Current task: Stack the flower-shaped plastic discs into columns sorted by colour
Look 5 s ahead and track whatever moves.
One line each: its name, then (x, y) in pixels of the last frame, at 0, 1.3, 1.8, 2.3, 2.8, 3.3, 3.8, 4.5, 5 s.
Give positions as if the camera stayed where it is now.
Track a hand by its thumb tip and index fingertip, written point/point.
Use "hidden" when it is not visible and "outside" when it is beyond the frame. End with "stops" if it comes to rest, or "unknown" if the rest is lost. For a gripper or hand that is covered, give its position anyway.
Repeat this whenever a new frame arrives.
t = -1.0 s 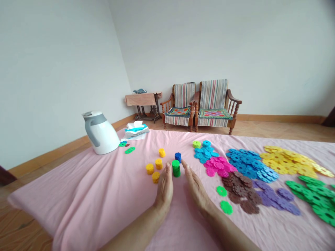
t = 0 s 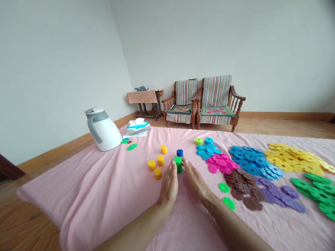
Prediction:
small green flower disc: (224, 188) (224, 188) (223, 187) (223, 186) (194, 155) (176, 156) (177, 159) stops
small green flower disc: (229, 203) (229, 203) (229, 203) (229, 203) (229, 203) (229, 203) (229, 203) (228, 207) (214, 187)
left hand: (175, 162)/(179, 158) (193, 174)/(194, 163) (229, 197)/(229, 193) (225, 191)/(225, 187) (195, 161)/(198, 153) (174, 159)/(180, 152) (176, 161)/(182, 152) (237, 221)/(233, 208) (217, 195)/(218, 187)
right hand: (184, 162)/(176, 160) (243, 159)/(232, 158) (248, 167)/(242, 165) (238, 170)/(234, 166) (233, 166)/(230, 162) (243, 166)/(240, 162) (242, 166)/(239, 163) stops

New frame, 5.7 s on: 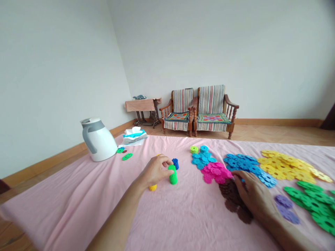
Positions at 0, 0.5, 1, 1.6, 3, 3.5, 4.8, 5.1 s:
bunch of purple flower discs: (285, 208) (285, 208) (285, 208) (285, 208) (285, 208) (274, 202) (283, 224) (283, 226)
left hand: (173, 172)/(175, 167) (173, 173)/(174, 167) (169, 153)/(171, 151) (230, 240)/(223, 234) (223, 226)/(227, 231) (222, 225)/(226, 230) (224, 223)/(228, 229) (240, 242)/(250, 244)
right hand: (234, 177)/(231, 174) (234, 178)/(230, 175) (234, 177)/(231, 173) (239, 176)/(232, 173) (287, 190)/(278, 187) (282, 195)/(270, 197) (282, 205)/(260, 193) (288, 216)/(264, 208)

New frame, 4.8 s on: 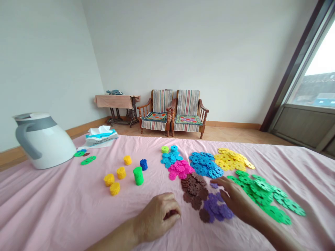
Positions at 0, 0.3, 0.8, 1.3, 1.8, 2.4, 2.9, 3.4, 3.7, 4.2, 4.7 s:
bunch of purple flower discs: (217, 207) (217, 209) (217, 213) (223, 218) (218, 224) (172, 214) (181, 218) stops
single purple flower disc: hidden hidden hidden hidden hidden hidden hidden (163, 210) (164, 209) (157, 192) (129, 194)
left hand: (178, 217)/(181, 221) (187, 230)/(194, 230) (197, 224)/(200, 217) (218, 240)/(216, 211) (214, 240)/(211, 221) (167, 221)/(170, 214) (167, 226)/(168, 211) (172, 220)/(172, 209) (174, 219)/(173, 208) (157, 199)/(161, 192) (129, 198)/(132, 197)
right hand: (223, 192)/(210, 185) (224, 200)/(211, 197) (229, 213)/(209, 203) (237, 229)/(226, 205) (232, 236)/(216, 223) (181, 223)/(172, 210) (207, 179)/(205, 181) (205, 181)/(203, 182) (205, 180)/(202, 182) (205, 181)/(202, 183) (204, 182)/(202, 184)

